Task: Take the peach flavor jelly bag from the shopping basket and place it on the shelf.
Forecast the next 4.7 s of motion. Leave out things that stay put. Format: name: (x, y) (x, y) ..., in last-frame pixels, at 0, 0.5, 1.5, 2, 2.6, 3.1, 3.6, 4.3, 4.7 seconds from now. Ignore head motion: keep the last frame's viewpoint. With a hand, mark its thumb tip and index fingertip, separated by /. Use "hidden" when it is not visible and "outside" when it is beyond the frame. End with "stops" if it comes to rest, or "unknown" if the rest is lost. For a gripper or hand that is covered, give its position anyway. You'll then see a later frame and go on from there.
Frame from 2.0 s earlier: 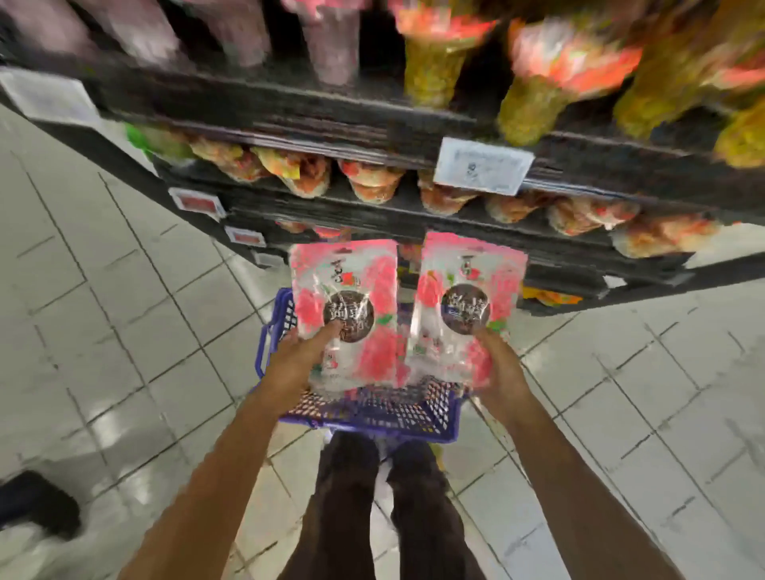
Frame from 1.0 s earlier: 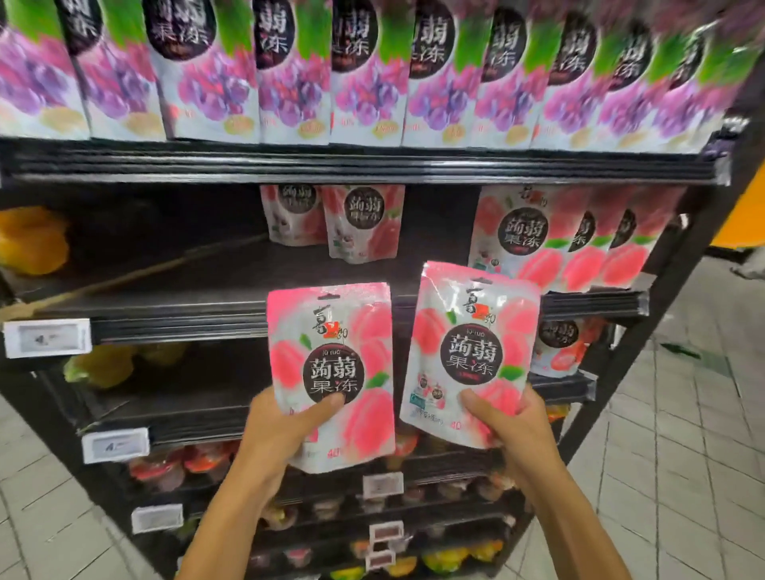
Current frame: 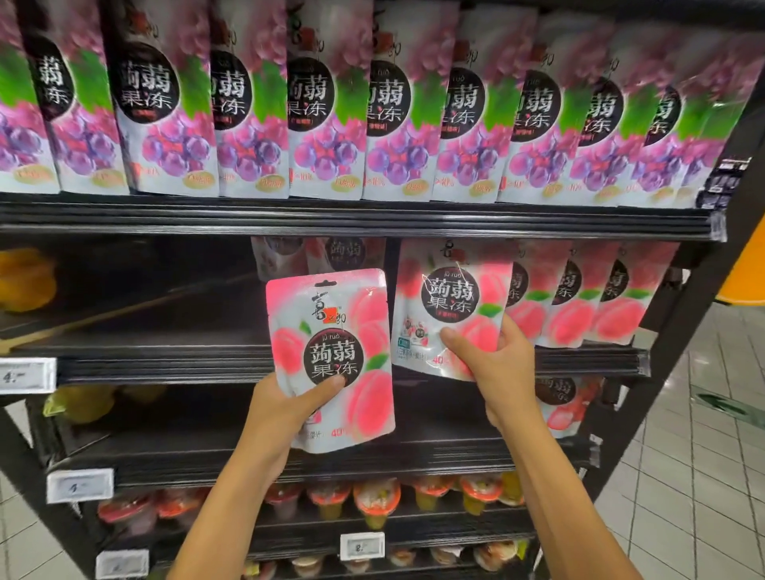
pink peach jelly bag: (452, 306) (443, 293) (448, 291) (462, 288) (462, 288) (462, 288) (460, 287) (469, 287) (465, 292)
pink peach jelly bag: (332, 360) (334, 359) (348, 363) (363, 351) (382, 289) (380, 293) (379, 291) (399, 291) (401, 290)
left hand: (342, 384)/(334, 368) (345, 382)/(333, 369) (359, 387)/(347, 372) (372, 370)/(360, 357) (369, 345)/(371, 316) (365, 357)/(381, 335) (368, 356)/(380, 332) (382, 355)/(392, 332) (386, 355)/(395, 334)
right hand: (441, 332)/(462, 313) (428, 321)/(462, 308) (472, 332)/(475, 317) (431, 353)/(432, 341) (396, 312)/(394, 309) (417, 340)/(416, 321) (416, 335)/(418, 318) (438, 336)/(441, 328) (485, 321)/(490, 315)

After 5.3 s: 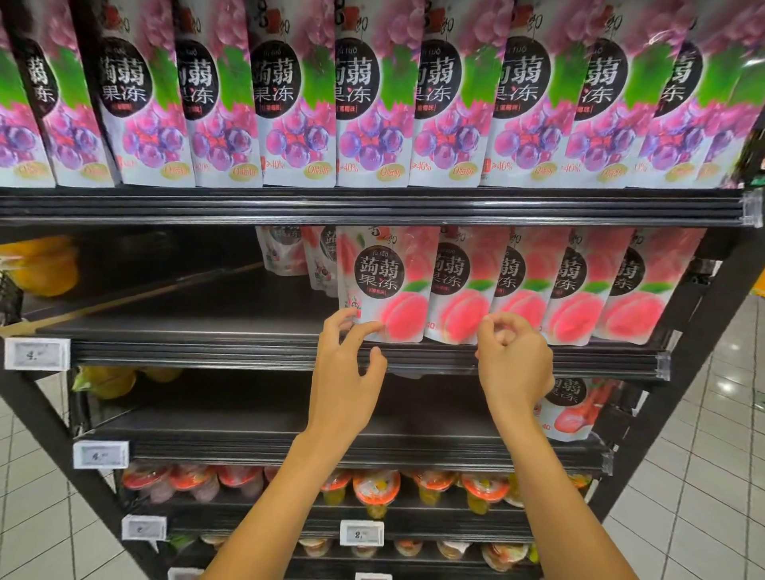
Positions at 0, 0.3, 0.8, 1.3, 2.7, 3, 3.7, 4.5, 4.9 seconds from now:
pink peach jelly bag: hidden hidden hidden hidden outside outside outside (158, 500) (130, 427)
pink peach jelly bag: hidden hidden hidden hidden outside outside outside (171, 479) (152, 419)
left hand: (378, 347)/(386, 325) (382, 349)/(390, 325) (343, 387)/(358, 371) outside outside outside outside (140, 540)/(158, 493) (126, 467)/(152, 423)
right hand: (492, 319)/(485, 322) (491, 319)/(489, 319) (449, 367)/(438, 378) outside outside outside outside (238, 517)/(289, 486) (259, 426)/(312, 399)

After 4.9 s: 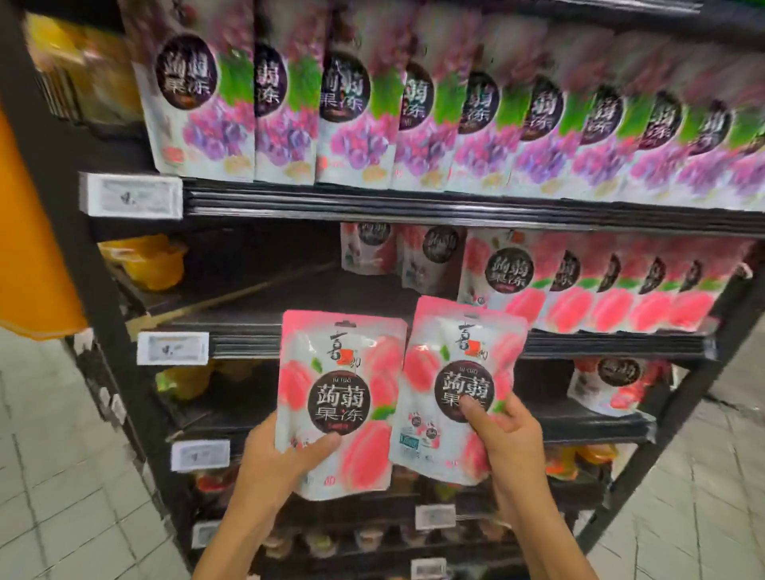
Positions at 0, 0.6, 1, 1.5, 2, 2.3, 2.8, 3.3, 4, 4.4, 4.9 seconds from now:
pink peach jelly bag: (460, 390) (475, 330) (450, 289) (439, 284) (435, 280) (436, 279) (468, 278) stops
pink peach jelly bag: (339, 403) (374, 351) (363, 331) (356, 340) (363, 343) (360, 341) (384, 334) (409, 281) (401, 275) (417, 274) (416, 304)
left hand: (341, 445)/(326, 408) (374, 388)/(348, 361) (355, 368)/(337, 342) (351, 375)/(332, 353) (358, 380)/(340, 357) (354, 375)/(336, 355) (377, 366)/(357, 345) (381, 310)/(353, 281) (409, 339)/(403, 308) (421, 346)/(418, 313) (389, 464)/(401, 458)
right hand: (459, 401)/(468, 381) (476, 334)/(481, 331) (447, 279)/(461, 287) (441, 311)/(457, 301) (438, 311)/(458, 298) (443, 307)/(462, 299) (469, 302)/(483, 291) (414, 303)/(417, 297) (431, 310)/(431, 297) (447, 316)/(449, 298) (445, 440)/(440, 433)

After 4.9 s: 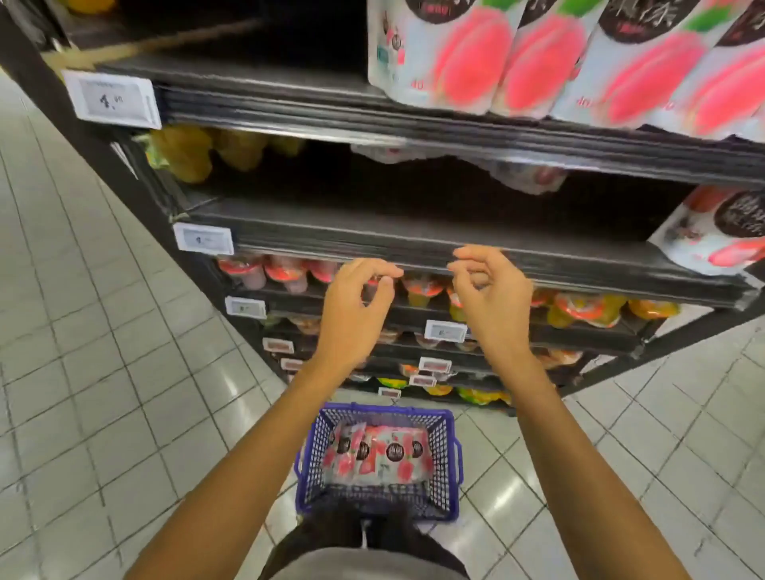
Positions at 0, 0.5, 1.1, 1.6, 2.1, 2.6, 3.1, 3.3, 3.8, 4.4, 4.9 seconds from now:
pink peach jelly bag: (396, 454) (396, 454) (396, 454) (393, 450) (390, 451) (407, 410) (420, 316) (443, 254) (425, 144) (327, 20) outside
pink peach jelly bag: hidden (355, 435) (355, 435) (357, 436) (362, 438) (356, 403) (270, 290) (262, 223) (189, 126) (107, 51) (110, 46)
left hand: (384, 279)/(401, 276) (355, 449)/(357, 443) (353, 458)/(348, 456) (356, 457)/(346, 456) (369, 458)/(346, 443) (358, 432)/(345, 403) (294, 312)/(277, 282) (291, 255)/(270, 224) (227, 176)/(205, 147) (146, 104)/(144, 76) (156, 101)/(151, 77)
right hand: (459, 265)/(455, 257) (432, 450)/(430, 449) (406, 457)/(413, 463) (389, 467)/(403, 460) (384, 455)/(394, 461) (401, 429)/(398, 422) (402, 348)/(420, 333) (430, 294)/(444, 277) (418, 196)/(441, 171) (345, 59)/(356, 59) outside

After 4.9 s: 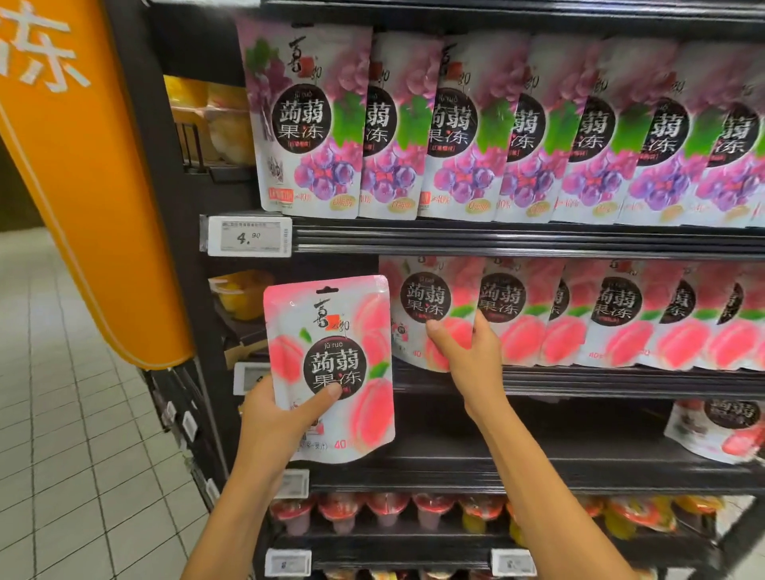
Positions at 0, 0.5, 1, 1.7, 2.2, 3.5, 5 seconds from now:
pink peach jelly bag: (430, 311) (428, 308) (435, 308) (459, 298) (459, 298) (459, 298) hidden
pink peach jelly bag: (331, 367) (339, 375) (341, 364) (388, 322) (388, 310) (393, 305) hidden
left hand: (340, 391)/(320, 370) (346, 401)/(327, 374) (349, 389)/(329, 365) (365, 332)/(328, 303) (385, 364)/(378, 324) (393, 370)/(394, 331) outside
right hand: (427, 322)/(440, 312) (443, 344)/(461, 323) (456, 340)/(472, 317) (408, 333)/(413, 322) (411, 327)/(419, 313) (447, 356)/(451, 341) outside

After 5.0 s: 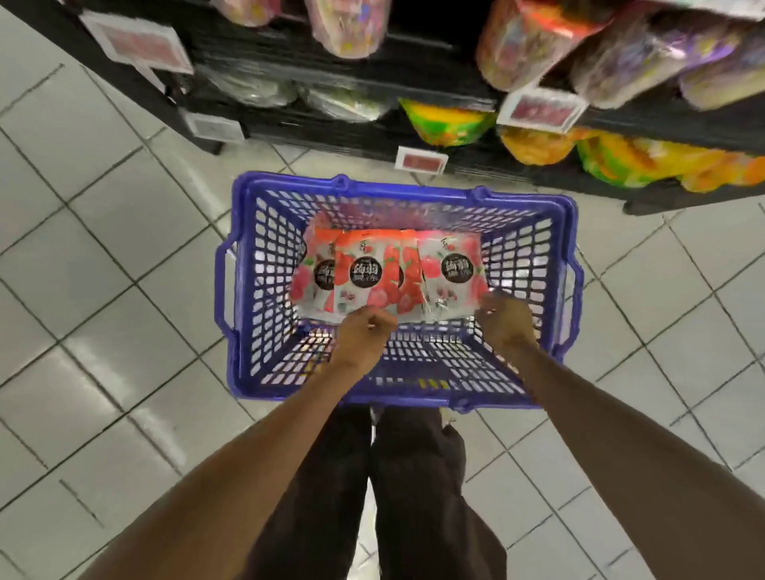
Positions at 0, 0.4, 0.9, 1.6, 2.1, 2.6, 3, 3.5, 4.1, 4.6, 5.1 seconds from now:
pink peach jelly bag: (453, 273) (451, 272) (375, 296) (428, 297) (442, 296) (433, 305) (463, 304) hidden hidden hidden hidden
pink peach jelly bag: (305, 273) (305, 273) (305, 273) (311, 254) (386, 284) (377, 291) (378, 287) hidden hidden hidden hidden
left hand: (383, 323)/(388, 325) (379, 303)/(383, 298) (375, 288)/(372, 298) (330, 292)/(312, 272) (390, 314)/(400, 300) (384, 302)/(367, 305) (385, 328)/(363, 303) unknown
right hand: (481, 314)/(481, 305) (433, 295)/(475, 287) (383, 325)/(395, 306) (428, 300)/(440, 307) (437, 295)/(451, 302) (433, 308)/(448, 314) (460, 309)/(474, 308) unknown

